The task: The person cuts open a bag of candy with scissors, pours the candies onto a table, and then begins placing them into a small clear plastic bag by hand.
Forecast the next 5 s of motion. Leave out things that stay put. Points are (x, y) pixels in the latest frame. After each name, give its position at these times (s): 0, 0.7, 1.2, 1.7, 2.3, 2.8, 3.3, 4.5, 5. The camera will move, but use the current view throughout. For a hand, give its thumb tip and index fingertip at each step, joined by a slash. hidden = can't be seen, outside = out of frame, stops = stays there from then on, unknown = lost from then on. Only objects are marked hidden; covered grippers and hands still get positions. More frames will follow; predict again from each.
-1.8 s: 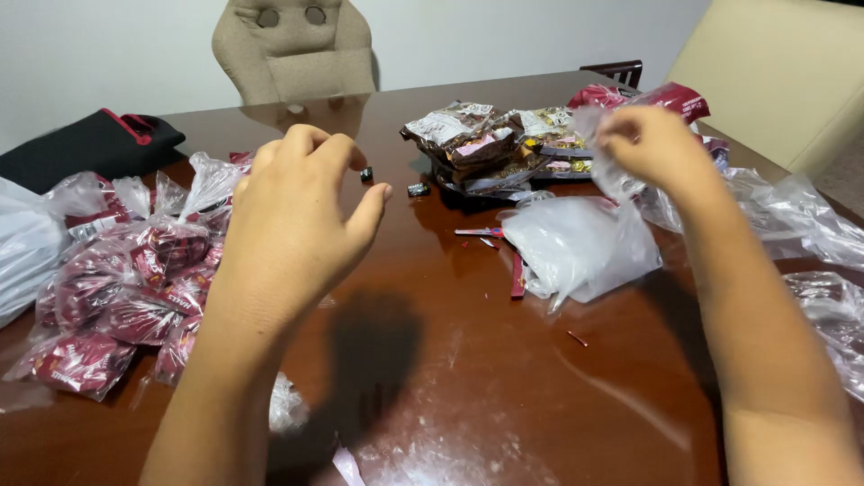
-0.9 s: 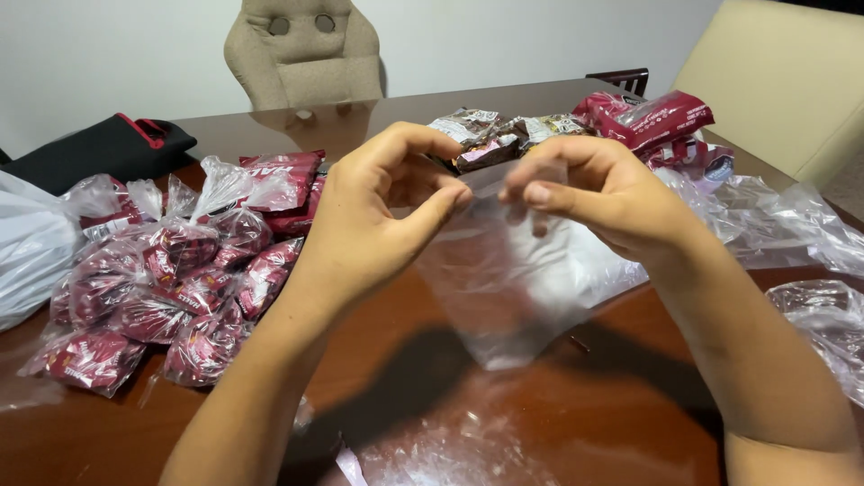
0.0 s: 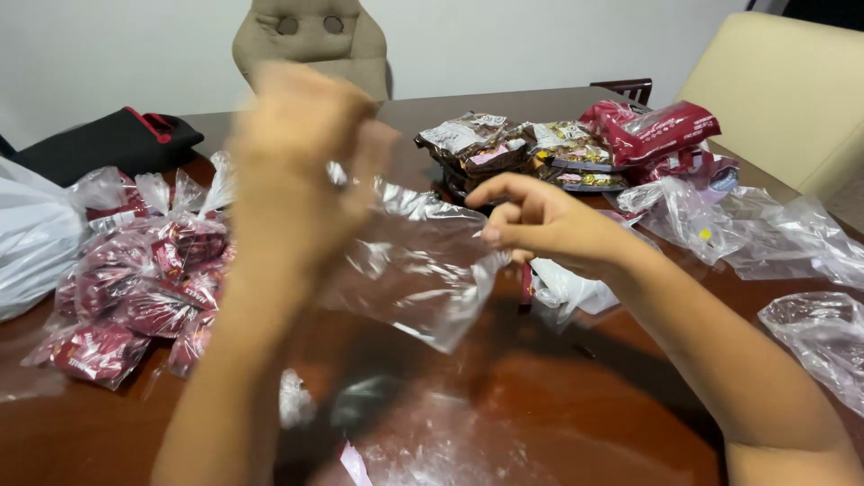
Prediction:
small clear plastic bag: (412, 263) (463, 248) (455, 209) (457, 206) (469, 151) (530, 275) (590, 247) (632, 186) (640, 218)
red Halls candy bag: (301, 176) (301, 176) (301, 176) (301, 176) (301, 176) (301, 176) (301, 176) (301, 176) (279, 182)
left hand: (378, 130)/(373, 116) (510, 317)/(461, 256) (459, 187)/(423, 212) (515, 264)/(527, 242) (512, 247)/(489, 265) (588, 379)/(581, 392) (450, 218)/(482, 161) (282, 235)/(287, 206) (278, 213)/(287, 213)
right hand: (488, 237)/(474, 207) (486, 250)/(481, 193) (554, 175)/(559, 154) (478, 297)/(451, 271) (497, 188)/(493, 138) (473, 242)/(434, 187) (513, 219)/(450, 205) (646, 192)/(590, 186) (627, 224)/(601, 209)

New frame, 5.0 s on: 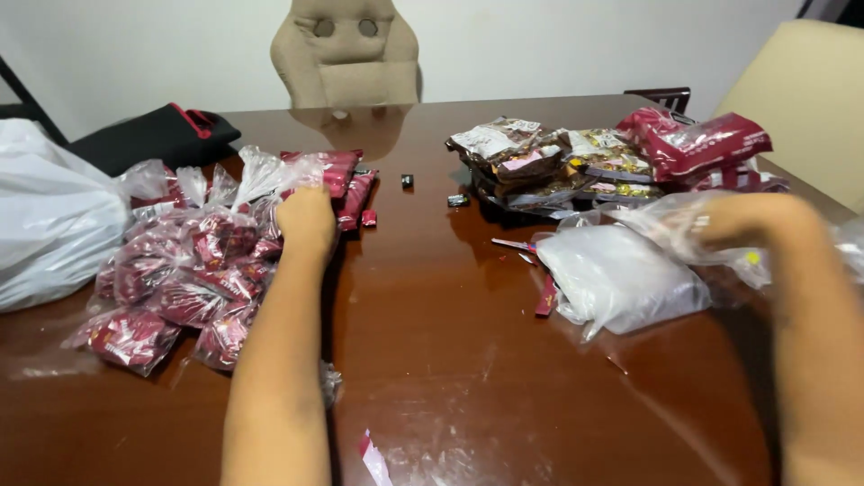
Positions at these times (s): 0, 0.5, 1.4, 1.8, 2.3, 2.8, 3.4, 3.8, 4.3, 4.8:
small clear plastic bag: (675, 227) (734, 198) (704, 219) stops
red Halls candy bag: (321, 171) (347, 161) (446, 296) (455, 307) (455, 307) (455, 307) (455, 307) (434, 273) (402, 258) (419, 280)
red-handled scissors: (521, 246) (521, 246) (524, 236) (517, 226) (503, 148) (530, 122) (540, 114) (587, 100) (614, 98) (543, 138)
left hand: (312, 206)/(320, 206) (313, 134)/(323, 114) (414, 241)/(398, 236) (436, 228)/(425, 213) (471, 152)/(472, 161) (504, 163)/(491, 178) (536, 253)/(516, 211) (477, 335)/(504, 313) (346, 210)/(338, 176) (402, 354)/(451, 275)
right hand: (662, 231)/(634, 215) (752, 218)/(738, 192) (537, 235)/(537, 228) (528, 235)/(531, 228) (524, 153)/(545, 135) (512, 163)/(519, 156) (523, 156)/(515, 145) (583, 129)/(537, 132) (631, 93)/(563, 116) (535, 148)/(500, 186)

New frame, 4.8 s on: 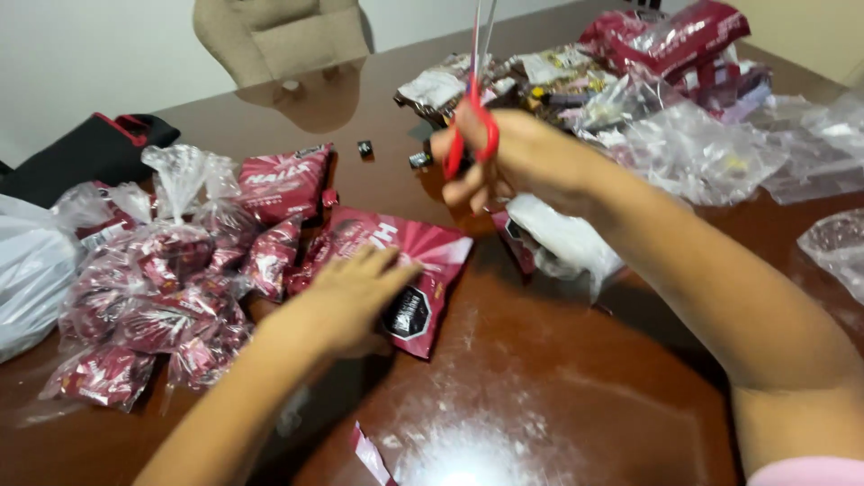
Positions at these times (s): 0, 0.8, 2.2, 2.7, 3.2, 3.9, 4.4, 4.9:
red Halls candy bag: (385, 270) (385, 260) (401, 266) (407, 271) (406, 274) (402, 270) (389, 264) (395, 262)
red-handled scissors: (474, 94) (498, 339) (498, 333) (500, 333) (500, 334) (495, 330) (511, 264) (493, 243)
left hand: (378, 353)/(415, 259) (450, 275)/(437, 274) (471, 291)/(464, 307) (482, 299)/(472, 305) (485, 308)/(468, 322) (458, 297)/(449, 297) (446, 283)/(442, 276) (456, 293)/(454, 287)
right hand: (458, 115)/(438, 160) (487, 336)/(524, 408) (487, 327)/(501, 388) (488, 323)/(500, 388) (490, 322)/(502, 391) (490, 333)/(502, 396) (491, 310)/(498, 270) (479, 285)/(484, 248)

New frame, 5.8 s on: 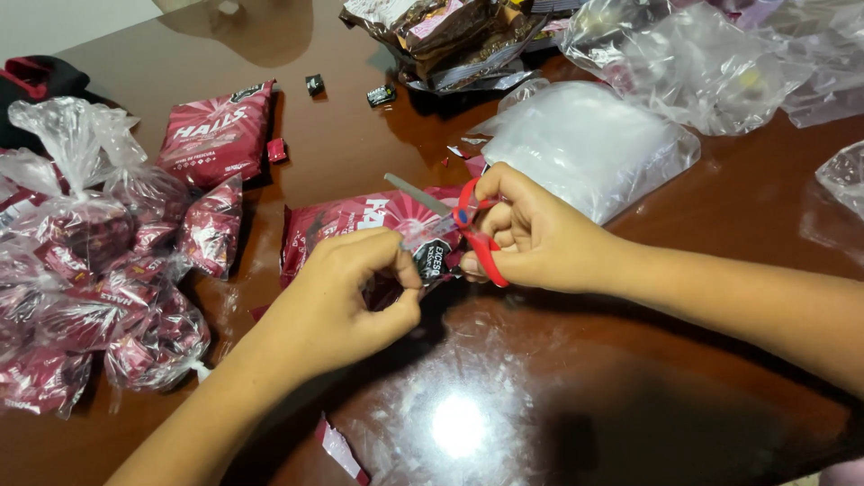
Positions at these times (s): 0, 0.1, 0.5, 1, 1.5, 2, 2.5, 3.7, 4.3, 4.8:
red Halls candy bag: (371, 236) (372, 233) (370, 242) (353, 227) (319, 213) (339, 279) (309, 322) (389, 191) (458, 242) (479, 215)
red-handled scissors: (462, 216) (465, 212) (474, 210) (432, 182) (345, 80) (342, 235) (329, 374) (527, 44) (430, 94) (397, 49)
left hand: (419, 295)/(411, 290) (416, 296)/(427, 284) (418, 299)/(418, 286) (278, 202)/(293, 208) (258, 242)/(263, 142) (320, 253)/(328, 223) (323, 245)/(334, 281) (170, 193)/(194, 177) (388, 226)/(371, 240) (418, 248)/(397, 286)
right hand: (467, 266)/(473, 208) (465, 269)/(474, 213) (468, 267)/(484, 209) (445, 204)/(450, 157) (392, 99)/(384, 36) (393, 213)/(353, 155) (344, 326)/(369, 329) (510, 38)/(519, 24) (449, 86)/(446, 36) (424, 84)/(419, 40)

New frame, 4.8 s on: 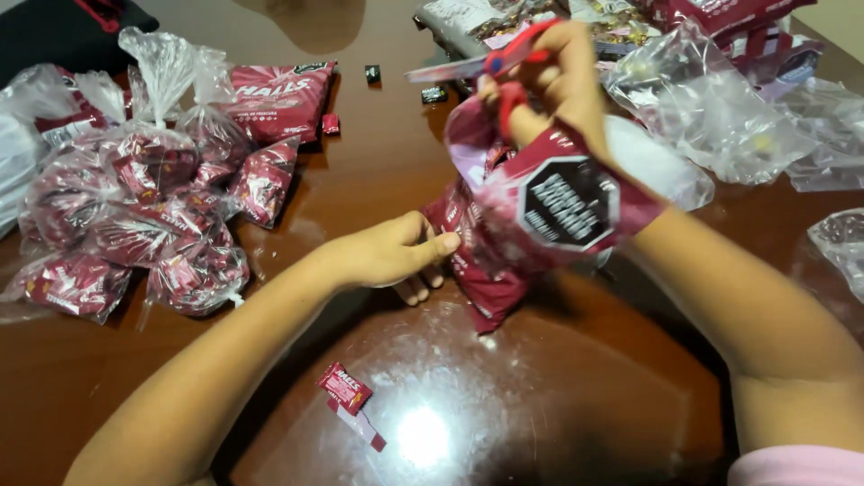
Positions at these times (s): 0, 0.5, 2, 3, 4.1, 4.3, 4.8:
red Halls candy bag: (527, 216) (521, 168) (455, 167) (425, 111) (437, 113) (438, 111) (442, 100)
red-handled scissors: (497, 62) (576, 40) (487, 91) (492, 93) (516, 73) (516, 73) (530, 61)
pile of red wrapped candies: hidden hidden (474, 203) (414, 233) (423, 241) stops
left hand: (460, 238)/(432, 270) (464, 220)/(466, 178) (413, 172)/(349, 212) (410, 163)/(373, 98) (418, 150)/(366, 78) (411, 147)/(364, 68) (396, 152)/(367, 65)
right hand: (508, 96)/(520, 58) (537, 71)/(568, 32) (477, 126)/(512, 100) (505, 115)/(517, 83) (540, 89)/(527, 57) (541, 94)/(534, 51) (545, 83)/(543, 51)

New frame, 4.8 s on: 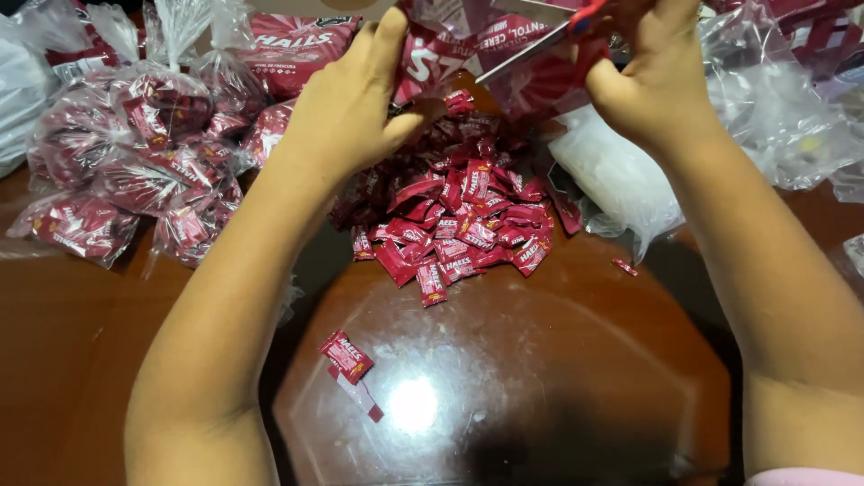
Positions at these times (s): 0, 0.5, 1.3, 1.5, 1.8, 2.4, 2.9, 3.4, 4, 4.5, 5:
small clear plastic bag: (776, 105) (776, 105) (776, 105) (776, 105) (776, 105) (776, 105) (776, 105) (770, 72) (760, 85) (756, 104) (748, 142)
red Halls candy bag: (486, 57) (524, 49) (183, 14) (169, 2) stops
red-handled scissors: (581, 24) (702, 6) (588, 51) (586, 48) (394, 278) (496, 95) (364, 33) (339, 80) (390, 27) (667, 183) (818, 217)
left hand: (422, 116)/(401, 14) (450, 53)/outside (290, 123)/(320, 56) (374, 149)/(354, 139) (309, 138)/(293, 160) (519, 156)/(488, 129) (378, 46)/(332, 36) (351, 81)/(305, 92) (412, 39)/(372, 58) (652, 194)/(667, 152) (647, 194)/(616, 172)
right hand: (593, 52)/(597, 13) (679, 13)/outside (561, 116)/(577, 39) (536, 117)/(526, 58) (401, 345)/(360, 333) (481, 164)/(490, 173) (755, 7)/outside (823, 78)/(829, 51) (815, 2)/outside unknown

